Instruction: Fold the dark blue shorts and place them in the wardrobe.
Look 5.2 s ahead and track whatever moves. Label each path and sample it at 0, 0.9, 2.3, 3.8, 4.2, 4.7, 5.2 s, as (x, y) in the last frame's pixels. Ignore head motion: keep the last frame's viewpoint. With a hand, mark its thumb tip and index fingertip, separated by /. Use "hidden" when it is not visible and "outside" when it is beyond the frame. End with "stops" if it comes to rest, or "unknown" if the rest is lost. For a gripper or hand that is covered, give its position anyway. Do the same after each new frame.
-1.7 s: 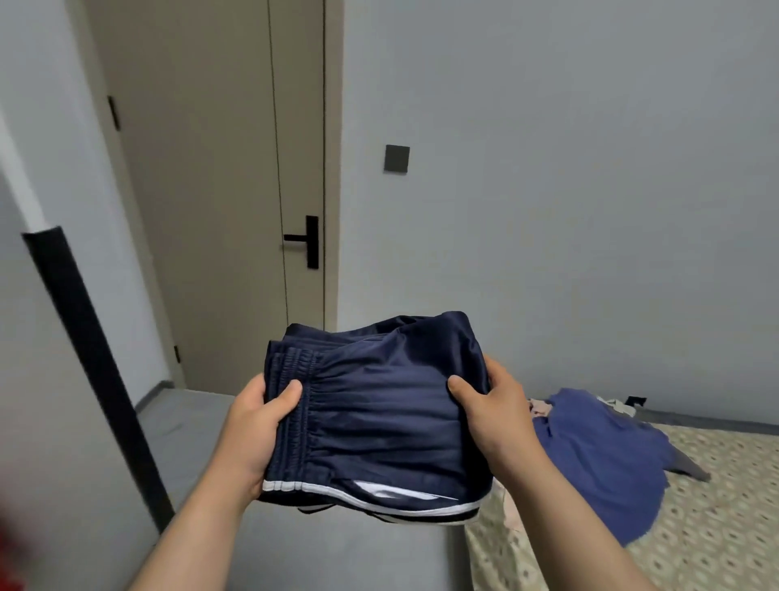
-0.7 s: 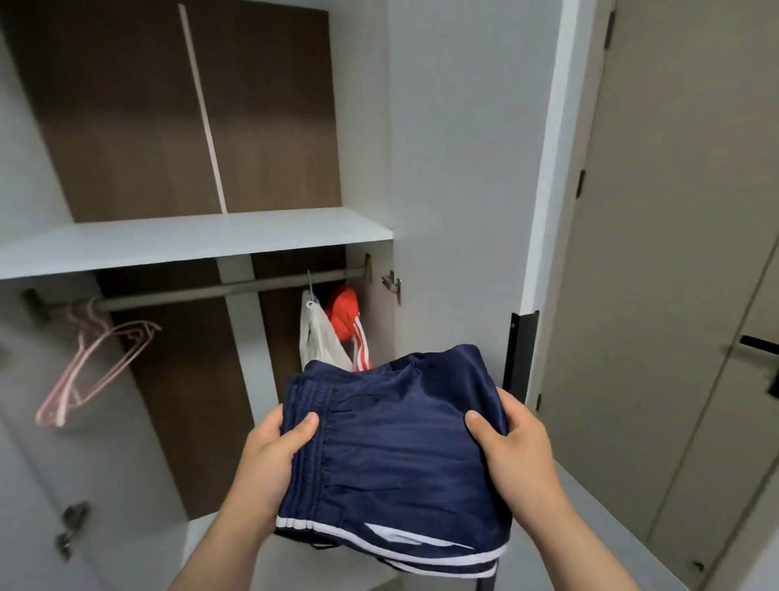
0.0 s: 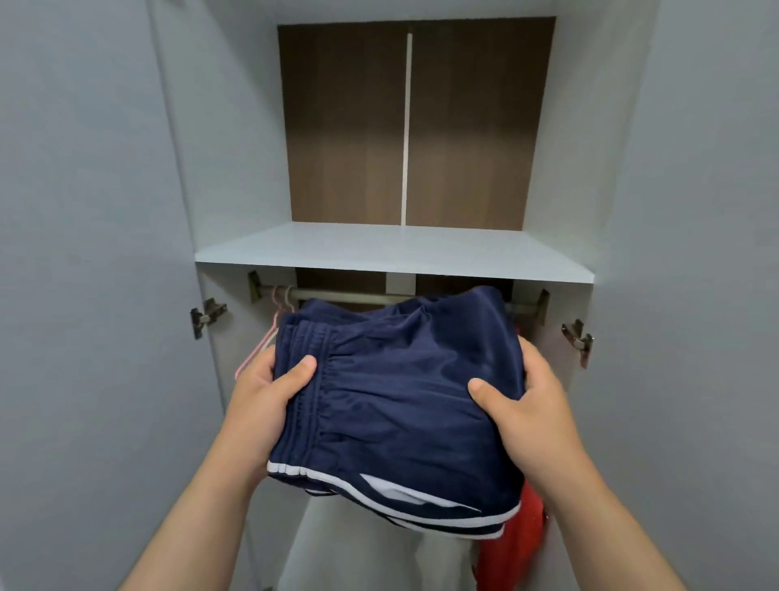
dark blue shorts with white stripes: (397, 409) (288, 231) (292, 228) (290, 222) stops
left hand: (314, 359)/(320, 342) (259, 222)/(262, 218) (273, 222)/(267, 230) (279, 213)/(276, 209) (288, 199)/(284, 190) (347, 269)/(355, 263) (453, 369)/(473, 316)
right hand: (469, 377)/(486, 329) (355, 221)/(345, 201) (317, 226)/(319, 243) (336, 220)/(339, 231) (350, 247)/(356, 238) (417, 309)/(422, 292) (585, 447)/(618, 396)

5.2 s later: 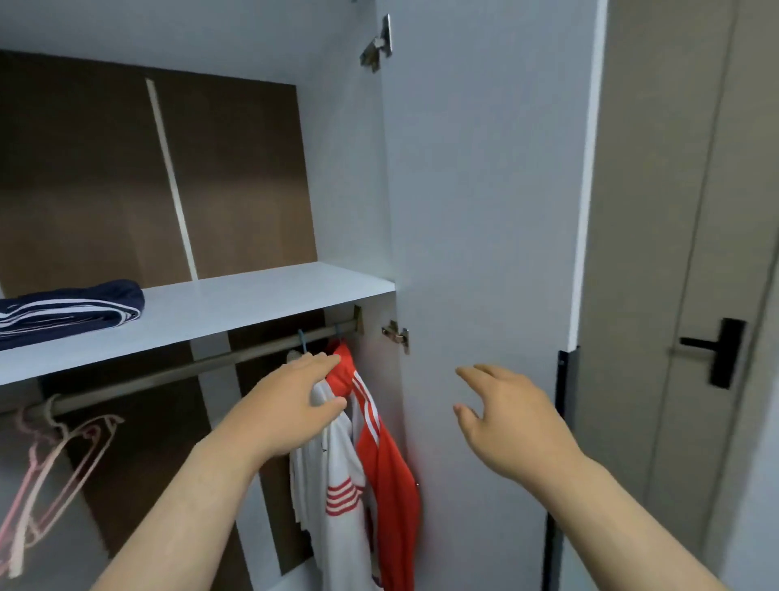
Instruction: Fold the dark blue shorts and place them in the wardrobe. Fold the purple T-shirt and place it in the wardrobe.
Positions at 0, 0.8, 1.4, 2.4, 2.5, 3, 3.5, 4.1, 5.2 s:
left hand: (346, 392)/(342, 341) (702, 560)/(722, 510) unknown
right hand: (456, 398)/(457, 358) outside unknown

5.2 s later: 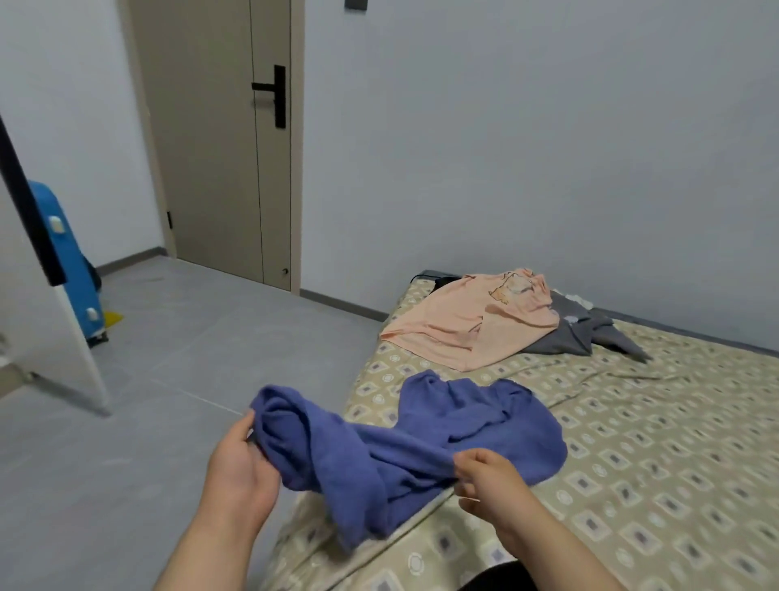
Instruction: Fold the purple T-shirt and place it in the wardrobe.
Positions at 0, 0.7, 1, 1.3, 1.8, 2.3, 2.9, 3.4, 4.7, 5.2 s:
purple T-shirt with leaf print: (408, 445) (423, 451) (401, 457) (378, 483) (376, 480) (370, 491) (366, 480) (378, 404) (426, 372) (422, 369)
left hand: (278, 394)/(289, 402) (385, 510)/(368, 437) (371, 486)/(382, 503) (286, 505)/(298, 502) (375, 487)/(386, 473) (370, 458)/(363, 460) (297, 444)/(312, 419) (285, 304)/(308, 310) (322, 228)/(338, 254) (354, 347)/(357, 337)
right hand: (454, 465)/(456, 469) (433, 477)/(444, 479) (410, 467)/(400, 463) (449, 461)/(461, 442) (421, 486)/(414, 499) (398, 483)/(392, 483) (474, 427)/(462, 448) (508, 328)/(517, 347) (577, 248)/(594, 269) (585, 210)/(579, 234)

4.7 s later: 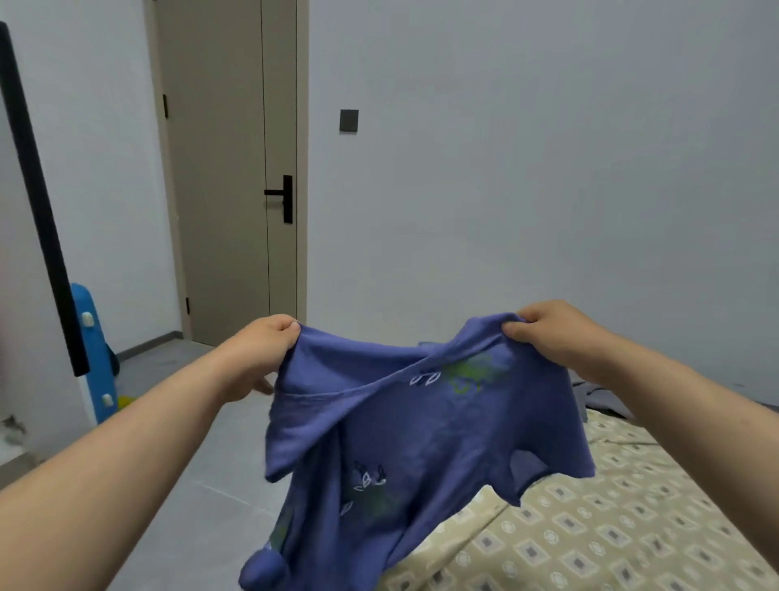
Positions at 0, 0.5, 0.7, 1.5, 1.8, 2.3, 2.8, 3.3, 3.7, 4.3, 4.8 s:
purple T-shirt with leaf print: (402, 445) (395, 441) (393, 449) (373, 474) (356, 474) (375, 484) (383, 489) (381, 422) (473, 302) (539, 315) (508, 523)
left hand: (296, 324)/(310, 344) (314, 424)/(323, 415) (252, 421)/(247, 438) (250, 342)/(264, 354) (263, 308)/(274, 324) (278, 327)/(276, 325) (271, 324)/(275, 332) (239, 260)/(261, 264) (284, 20)/(284, 74) (401, 24)/(391, 70) (415, 402)/(415, 413)
right hand: (505, 329)/(519, 347) (506, 298)/(508, 317) (494, 305)/(505, 327) (492, 364)/(512, 367) (478, 368)/(490, 363) (502, 387)/(491, 385) (498, 367)/(491, 373) (561, 255)/(557, 268) (692, 56)/(706, 73) outside (605, 456)/(623, 476)

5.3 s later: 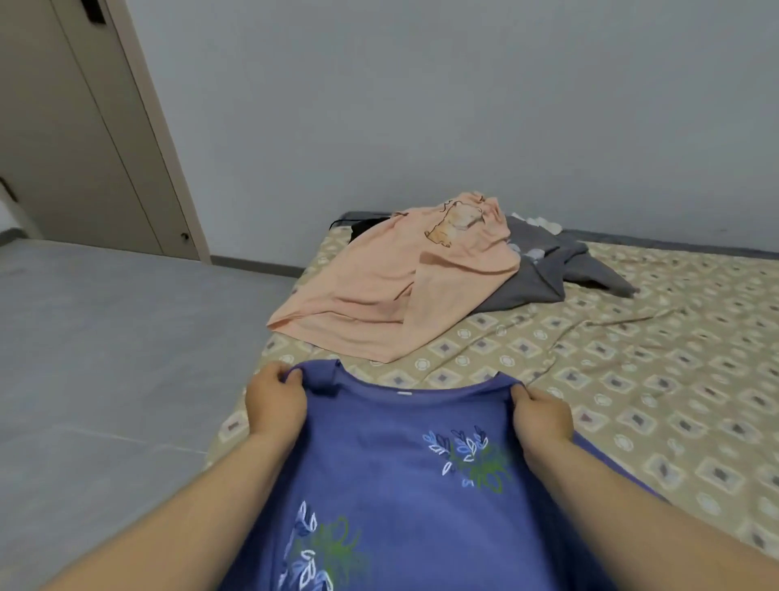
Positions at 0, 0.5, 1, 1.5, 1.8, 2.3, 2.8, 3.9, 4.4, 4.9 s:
purple T-shirt with leaf print: (414, 506) (415, 486) (414, 497) (401, 512) (400, 507) (406, 555) (408, 574) (406, 574) (398, 584) (398, 584)
left hand: (290, 375)/(292, 388) (326, 324)/(329, 327) (335, 505)/(323, 467) outside outside outside outside outside outside (192, 557)/(190, 549)
right hand: (519, 389)/(510, 409) (496, 332)/(494, 348) (475, 461)/(478, 440) outside outside outside outside outside outside (359, 503)/(374, 445)

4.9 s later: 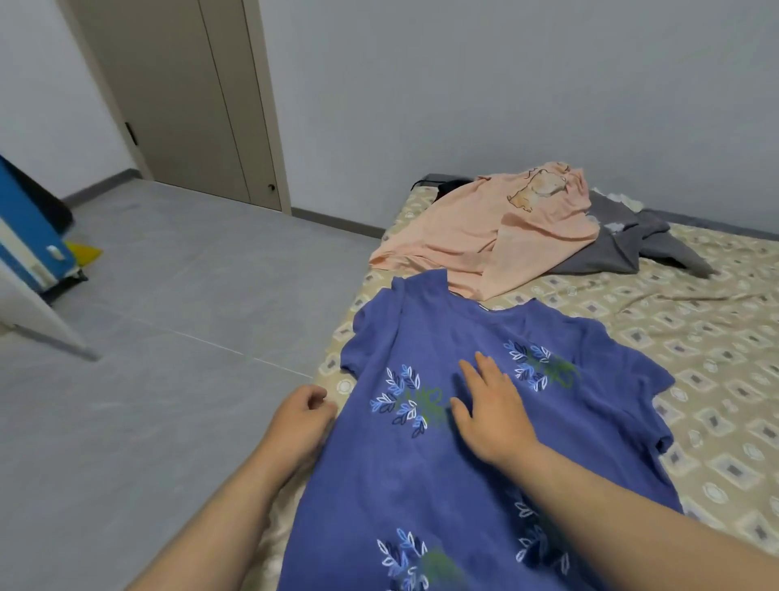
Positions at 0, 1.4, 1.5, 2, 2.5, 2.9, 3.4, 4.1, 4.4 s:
purple T-shirt with leaf print: (469, 463) (476, 432) (474, 431) (499, 436) (494, 437) (491, 430) stops
left hand: (334, 405)/(331, 401) (347, 323)/(353, 322) (336, 311)/(342, 307) (425, 347)/(397, 312) (403, 309)/(400, 288) (370, 291)/(359, 280) (338, 379)/(346, 376) (408, 336)/(408, 320) (418, 341)/(402, 313)
right hand: (453, 393)/(463, 357) (436, 418)/(443, 386) (435, 418)/(444, 386) (435, 417)/(443, 386) (434, 419)/(442, 387) (434, 420)/(443, 387) (435, 416)/(443, 388) (435, 418)/(442, 388) (444, 397)/(446, 371)

